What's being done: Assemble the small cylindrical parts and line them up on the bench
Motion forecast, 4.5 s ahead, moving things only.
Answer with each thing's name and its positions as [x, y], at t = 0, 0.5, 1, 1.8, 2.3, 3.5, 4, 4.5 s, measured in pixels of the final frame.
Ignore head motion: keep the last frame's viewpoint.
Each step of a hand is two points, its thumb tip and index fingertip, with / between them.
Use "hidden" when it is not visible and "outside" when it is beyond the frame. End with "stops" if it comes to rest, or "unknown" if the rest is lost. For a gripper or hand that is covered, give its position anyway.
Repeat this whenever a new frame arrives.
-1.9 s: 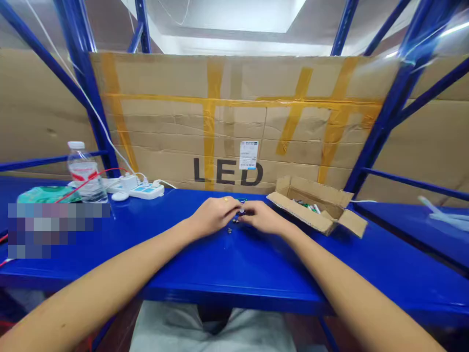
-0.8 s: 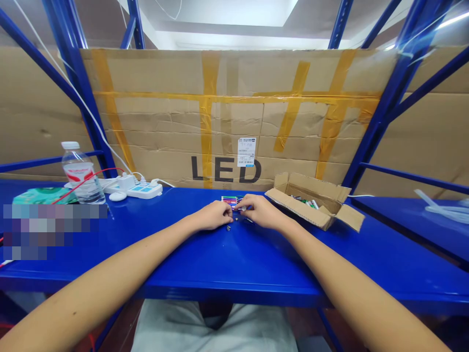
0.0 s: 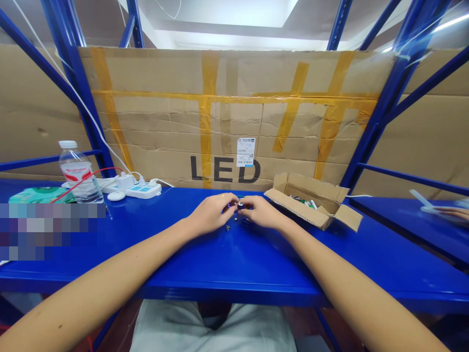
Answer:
left hand: [235, 208]/[238, 205] [235, 220]/[238, 222] [227, 214]/[228, 215] [231, 207]/[235, 207] [225, 228]/[227, 230] [232, 206]/[231, 206] stops

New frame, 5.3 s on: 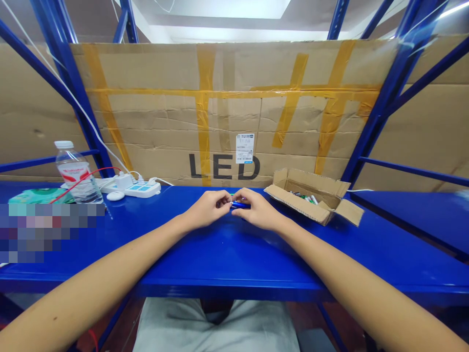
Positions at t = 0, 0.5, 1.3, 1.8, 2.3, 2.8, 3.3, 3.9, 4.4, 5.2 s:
blue laser pointer barrel: [239, 205] [235, 205] [234, 204] [236, 203] [231, 197] [225, 194] [232, 206] [232, 200] stops
small blue end cap: [247, 218] [247, 218] [247, 218] [247, 218] [247, 218] [248, 218] [240, 212] [237, 202] hidden hidden
left hand: [231, 206]/[231, 207] [230, 205]/[231, 206] [230, 205]/[232, 206] [231, 207]/[233, 207] [236, 201]/[232, 194] [228, 193]/[231, 189] [232, 212]/[236, 209] [236, 205]/[232, 207] [238, 208]/[237, 195] [231, 208]/[228, 202]
right hand: [235, 209]/[235, 205] [234, 205]/[237, 210] [234, 205]/[238, 207] [236, 206]/[238, 210] [233, 197]/[232, 200] [245, 221]/[252, 216] [238, 217]/[241, 219] [236, 201]/[241, 203] [239, 202]/[240, 206] [239, 199]/[238, 203]

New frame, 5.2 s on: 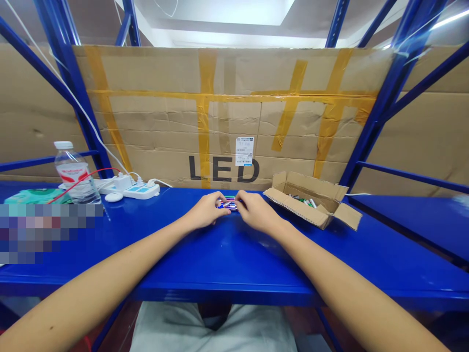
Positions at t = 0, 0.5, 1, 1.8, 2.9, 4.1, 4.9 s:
blue laser pointer barrel: [229, 205] [232, 203] [237, 204] [240, 202] [240, 200] [243, 198] [244, 198]
left hand: [231, 210]/[227, 204] [230, 202]/[231, 199] [206, 170]/[224, 182] [205, 172]/[222, 185] stops
right hand: [238, 202]/[237, 206] [235, 205]/[232, 212] [234, 204]/[238, 207] [237, 200]/[247, 203] [237, 202]/[243, 205] stops

